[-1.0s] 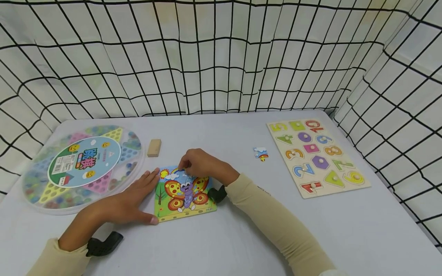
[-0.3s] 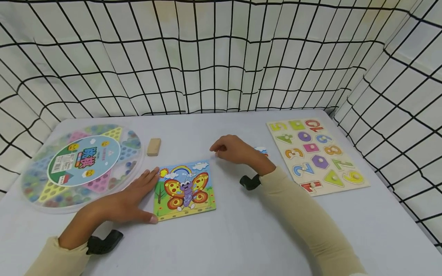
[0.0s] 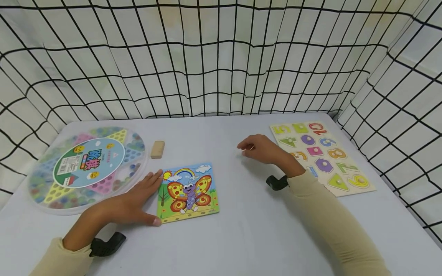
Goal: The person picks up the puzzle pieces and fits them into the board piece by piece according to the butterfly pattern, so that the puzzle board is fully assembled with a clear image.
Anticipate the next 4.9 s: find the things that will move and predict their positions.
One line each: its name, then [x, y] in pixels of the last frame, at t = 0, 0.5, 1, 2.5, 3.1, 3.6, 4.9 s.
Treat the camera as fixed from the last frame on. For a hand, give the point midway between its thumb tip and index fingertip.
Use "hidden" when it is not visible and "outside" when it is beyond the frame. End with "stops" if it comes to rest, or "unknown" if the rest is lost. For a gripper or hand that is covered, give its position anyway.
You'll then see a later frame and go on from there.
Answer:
blue cloud-and-wing puzzle piece: [264, 155] [264, 155] [263, 155] [251, 157] [230, 165] [215, 165] [202, 171]
right hand: [232, 150] [250, 150] [254, 152] [242, 150] [221, 159] [206, 160] [192, 169]

